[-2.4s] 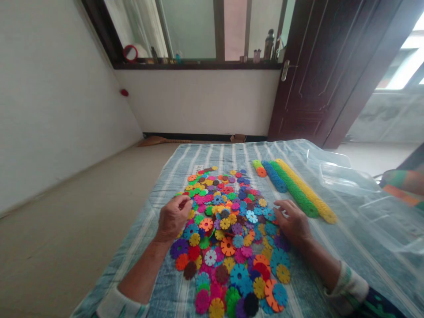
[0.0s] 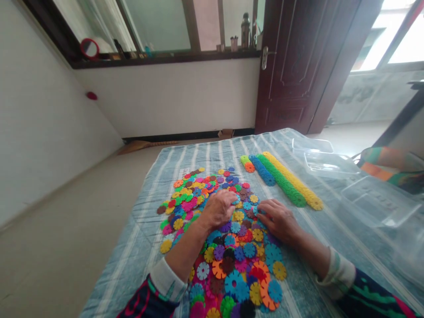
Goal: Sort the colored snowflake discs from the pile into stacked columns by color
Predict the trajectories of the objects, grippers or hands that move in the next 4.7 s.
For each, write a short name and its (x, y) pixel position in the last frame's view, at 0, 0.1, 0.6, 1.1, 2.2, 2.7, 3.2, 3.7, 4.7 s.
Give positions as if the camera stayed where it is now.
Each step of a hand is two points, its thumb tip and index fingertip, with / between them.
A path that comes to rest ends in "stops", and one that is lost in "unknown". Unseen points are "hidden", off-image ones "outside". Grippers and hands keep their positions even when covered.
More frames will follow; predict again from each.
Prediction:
blue snowflake disc: hidden hidden hidden (256, 209) (259, 202) (277, 177) (270, 179) (267, 180) (271, 182)
left hand: (233, 207)/(238, 204) (237, 208)/(242, 200) (225, 202)/(233, 193) (250, 199)/(253, 199) (229, 210)/(230, 214) (174, 200)/(174, 199) (165, 204)/(167, 206) (167, 206)/(167, 207) (170, 207)/(172, 207)
right hand: (258, 214)/(257, 214) (258, 213)/(257, 214) (258, 213)/(258, 215) (257, 213)/(257, 215) (265, 204)/(261, 206) (281, 179)/(277, 181) (273, 176)/(273, 181) (271, 184)/(267, 180) (249, 228)/(244, 227)

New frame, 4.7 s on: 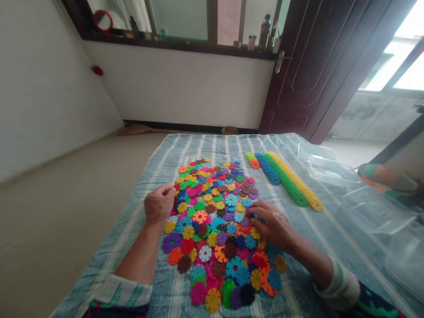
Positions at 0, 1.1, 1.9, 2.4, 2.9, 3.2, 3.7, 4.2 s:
blue snowflake disc: hidden hidden hidden hidden hidden hidden (238, 216) (265, 189)
right hand: (251, 219)/(246, 218) (216, 268)/(212, 262) (244, 271)/(243, 278) (242, 223)/(243, 221) (238, 223)/(240, 218) (240, 222)/(240, 218) (239, 219)/(237, 218) (267, 190)/(268, 191)

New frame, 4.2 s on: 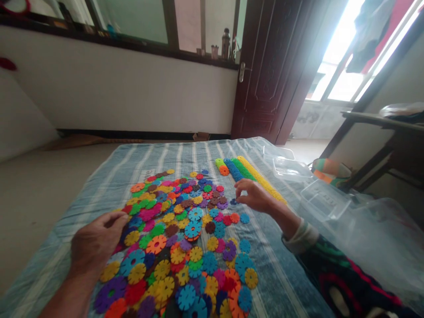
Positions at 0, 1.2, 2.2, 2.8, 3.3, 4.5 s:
blue snowflake disc: (234, 201) (245, 187) (247, 190) stops
left hand: (126, 216)/(125, 220) (128, 218)/(126, 219) (132, 217)/(130, 215) (131, 218)/(131, 216) stops
right hand: (237, 201)/(238, 202) (249, 187)/(245, 184) (256, 268)/(246, 261) (193, 313)/(195, 295) (212, 299)/(207, 282) outside/(213, 302)

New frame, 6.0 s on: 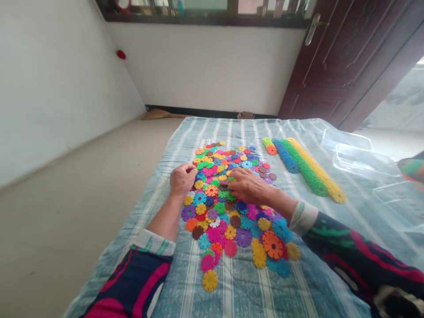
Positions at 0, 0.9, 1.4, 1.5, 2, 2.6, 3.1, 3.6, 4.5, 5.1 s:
blue snowflake disc: hidden hidden hidden hidden hidden hidden hidden hidden (282, 219) (292, 206)
right hand: (232, 192)/(231, 193) (231, 190)/(227, 190) (215, 205)/(216, 200) (206, 212)/(203, 204) (223, 187)/(224, 187) (215, 213)/(219, 209) (227, 213)/(233, 216) (265, 195)/(263, 197) (279, 230)/(276, 219) (292, 206)/(292, 206)

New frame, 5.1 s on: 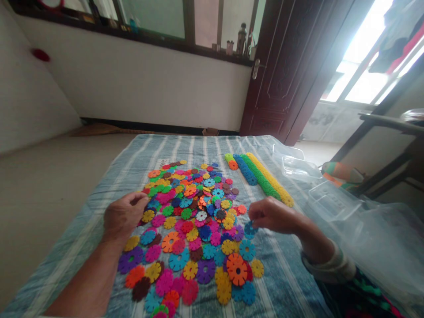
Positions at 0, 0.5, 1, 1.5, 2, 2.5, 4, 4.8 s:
blue snowflake disc: (252, 226) (255, 180) (254, 181) (254, 181) (254, 182) (254, 182) hidden hidden
blue snowflake disc: (247, 250) (247, 250) (247, 250) (247, 250) (246, 248) (247, 245) (254, 182) (255, 183)
right hand: (255, 223)/(255, 224) (258, 179)/(254, 179) (255, 181)/(251, 178) (249, 189)/(246, 186) (250, 258)/(247, 248) (252, 238)/(253, 242) (257, 183)/(252, 181) (248, 282)/(237, 272)

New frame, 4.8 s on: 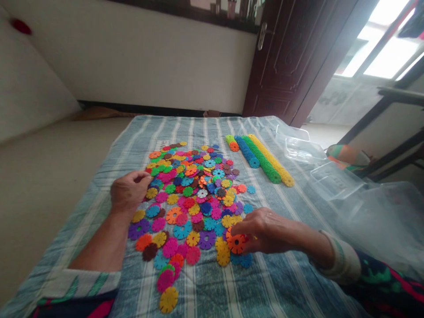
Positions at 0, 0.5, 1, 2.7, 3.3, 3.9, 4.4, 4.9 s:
large orange snowflake disc: (237, 240) (243, 221) hidden (244, 223) stops
right hand: (243, 249)/(234, 241) (246, 228)/(243, 223) (192, 236)/(198, 235) (257, 158)/(258, 165) (255, 167)/(250, 163) (216, 190)/(212, 185) unknown

